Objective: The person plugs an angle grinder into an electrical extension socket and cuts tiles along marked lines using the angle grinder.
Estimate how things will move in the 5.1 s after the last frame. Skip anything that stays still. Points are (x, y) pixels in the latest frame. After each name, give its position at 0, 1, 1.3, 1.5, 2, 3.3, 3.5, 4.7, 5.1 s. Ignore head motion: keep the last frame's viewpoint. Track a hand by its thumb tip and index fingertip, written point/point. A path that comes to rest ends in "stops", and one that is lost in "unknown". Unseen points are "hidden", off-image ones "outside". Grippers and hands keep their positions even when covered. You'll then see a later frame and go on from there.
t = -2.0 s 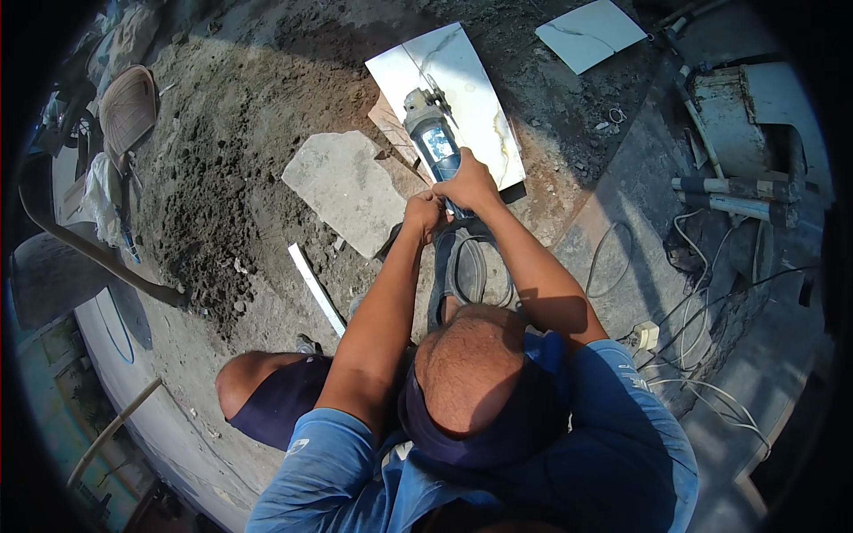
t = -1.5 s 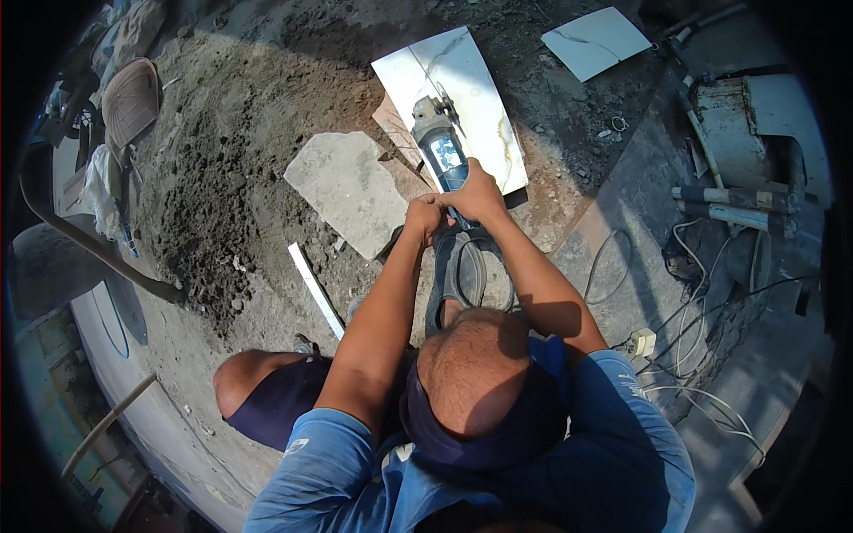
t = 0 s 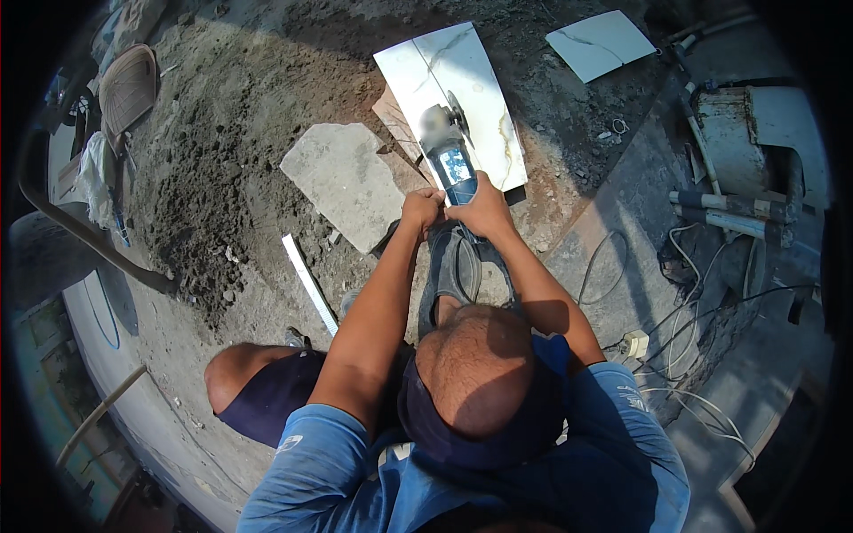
blue angle grinder: (449, 157) (455, 169) (457, 174) (458, 178) (461, 184) (469, 200) (470, 203) (476, 218) (477, 222)
rectangular white marble tile strip: (411, 100) (417, 105) (418, 106) (421, 108) (421, 109) (427, 116) stops

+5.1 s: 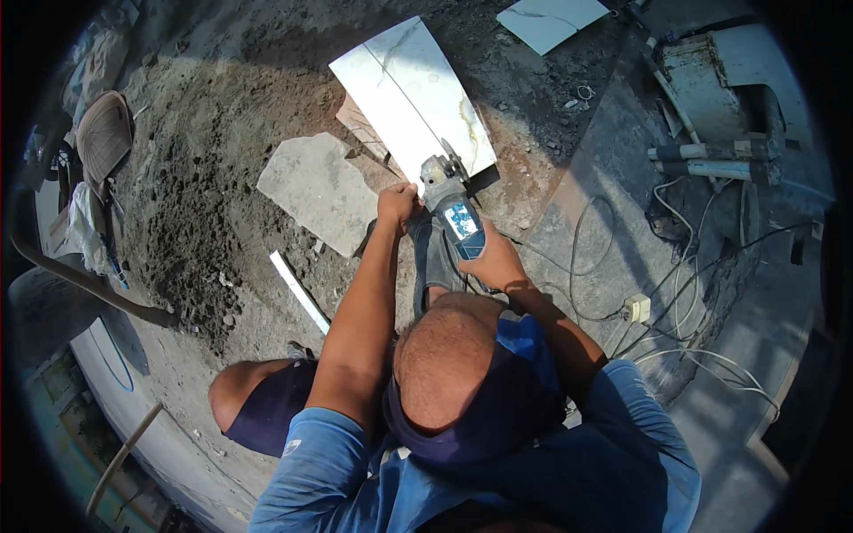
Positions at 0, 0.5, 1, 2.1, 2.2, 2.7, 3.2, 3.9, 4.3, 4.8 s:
blue angle grinder: (453, 209) (458, 215) (465, 223) (527, 154) (533, 154) (587, 127) (598, 134) (618, 117) (687, 85) outside
rectangular white marble tile strip: (391, 117) (393, 119) (394, 118) (387, 122) (390, 120) (379, 118) (368, 114) stops
tapered white marble tile offcut: (437, 95) (437, 95) (437, 95) (437, 95) (437, 95) (437, 95) (427, 82) (242, 186) (264, 191) (246, 193)
left hand: (415, 184)/(421, 190) (416, 184)/(420, 190) (416, 184)/(421, 189) (410, 186)/(413, 195) (408, 187)/(413, 195) (422, 174)/(399, 184) (458, 111)/(454, 111) (244, 213)/(255, 208) (277, 230)/(272, 237) (503, 78)/(503, 65)
right hand: (463, 263)/(480, 224) (468, 268)/(484, 228) (477, 275)/(493, 233) (518, 211)/(543, 182) (521, 210)/(547, 180) (554, 185)/(585, 157) (564, 181)/(593, 158) (581, 165)/(606, 141) (651, 131)/(673, 113) (514, 38)/(507, 15)

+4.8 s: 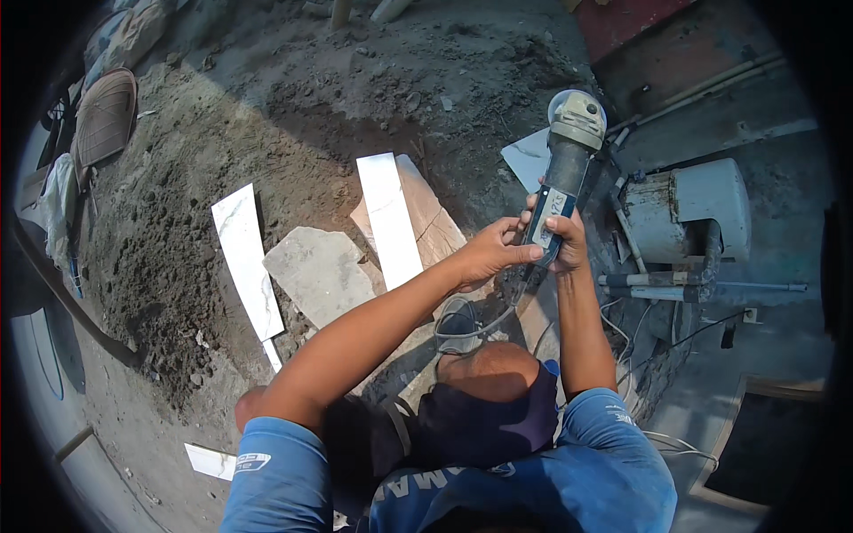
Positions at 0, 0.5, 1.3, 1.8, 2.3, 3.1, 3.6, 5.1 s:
blue angle grinder: (562, 180) (550, 173) (636, 234) (593, 267) (554, 288) (544, 302) (542, 300) (529, 272)
rectangular white marble tile strip: (391, 220) (391, 220) (401, 233) (439, 207) (443, 205) hidden hidden hidden
left hand: (529, 247)/(520, 222) (530, 242)/(512, 200) (414, 264)/(392, 266) (442, 241)/(431, 246) (446, 262)/(429, 207) unknown
right hand: (545, 218)/(538, 186) (533, 187)/(540, 175) (634, 234)/(628, 230) (590, 271)/(597, 251) (550, 300)/(551, 262) (537, 314)/(536, 275) (535, 312)/(534, 273) (520, 282)/(524, 248)

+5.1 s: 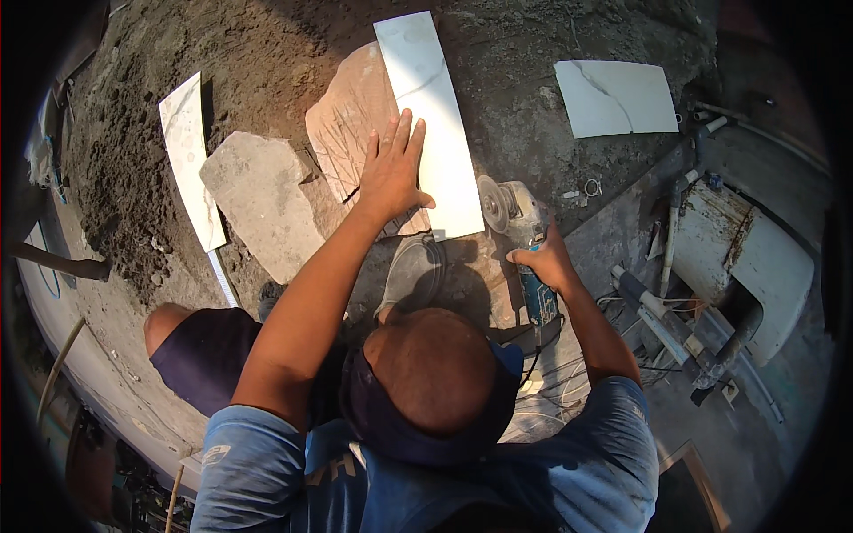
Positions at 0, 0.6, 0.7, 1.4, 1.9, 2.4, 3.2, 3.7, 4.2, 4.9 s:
blue angle grinder: (529, 244) (525, 221) (524, 216) (519, 182) (514, 154) (511, 130) (503, 95) (497, 72) (568, 106) (590, 231)
rectangular white marble tile strip: hidden (431, 122) (431, 122) (428, 119) hidden hidden (421, 109) (427, 115) (433, 120) (415, 106)
right hand: (511, 256)/(538, 206) (506, 233)/(537, 186) (505, 228)/(536, 182) (498, 193)/(525, 150) (493, 162)/(522, 125) (488, 137)/(514, 101) (478, 102)/(506, 71) (472, 79)/(501, 51) (556, 100)/(569, 88) (587, 230)/(600, 210)

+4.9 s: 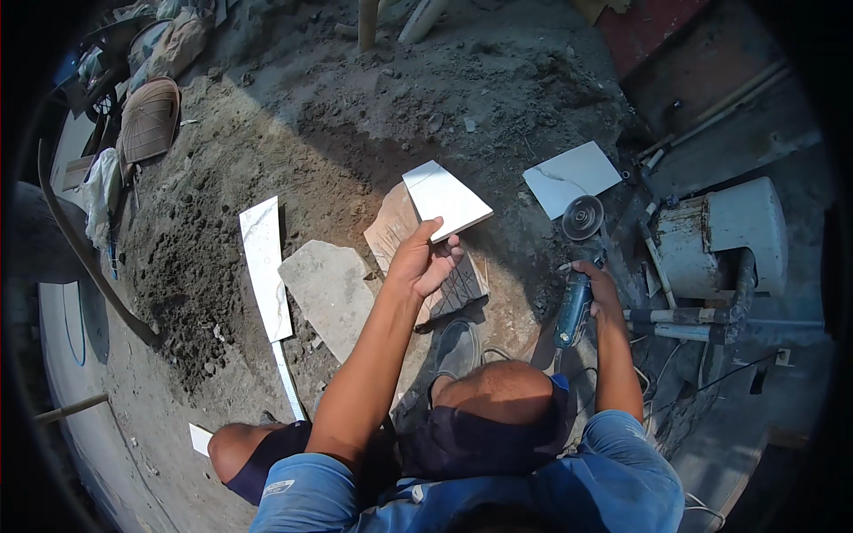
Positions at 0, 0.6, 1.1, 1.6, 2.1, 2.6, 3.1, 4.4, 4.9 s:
blue angle grinder: (580, 270) (572, 285) (570, 288) (558, 278) (528, 241) (509, 208) (439, 213) (419, 200) (421, 197)
rectangular white marble tile strip: (445, 200) (440, 210) (438, 214) (436, 247) (438, 243) (438, 243) (438, 243) (437, 262) (432, 268)
left hand: (443, 222)/(446, 220) (427, 230)/(430, 229) (431, 238)/(433, 237) (450, 311)/(443, 323) (548, 302)/(525, 282) (520, 286)/(519, 258) (451, 281)/(444, 267) (433, 274)/(417, 272) (435, 316)/(430, 329)
right hand: (575, 267)/(583, 256) (568, 277)/(575, 265) (566, 280)/(573, 268) (553, 275)/(556, 263) (517, 241)/(533, 226) (501, 243)/(490, 226) (429, 239)/(447, 222) (411, 217)/(432, 203) (411, 217)/(430, 205)

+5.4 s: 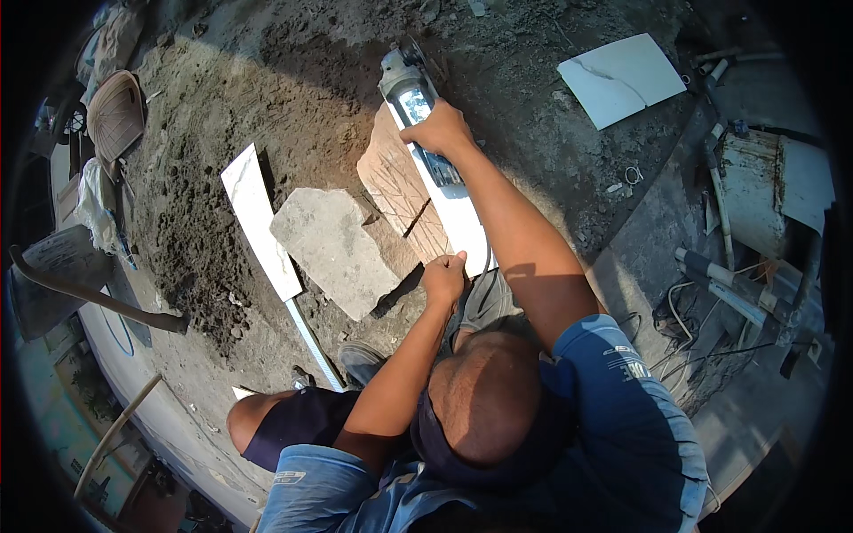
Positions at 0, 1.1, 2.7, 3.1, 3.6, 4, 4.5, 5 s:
blue angle grinder: (416, 109) (427, 123) (410, 99) stops
left hand: (462, 252)/(463, 270) (458, 225)/(443, 225) (430, 107)/(418, 101) stops
right hand: (407, 139)/(432, 116) (421, 151)/(447, 126) stops

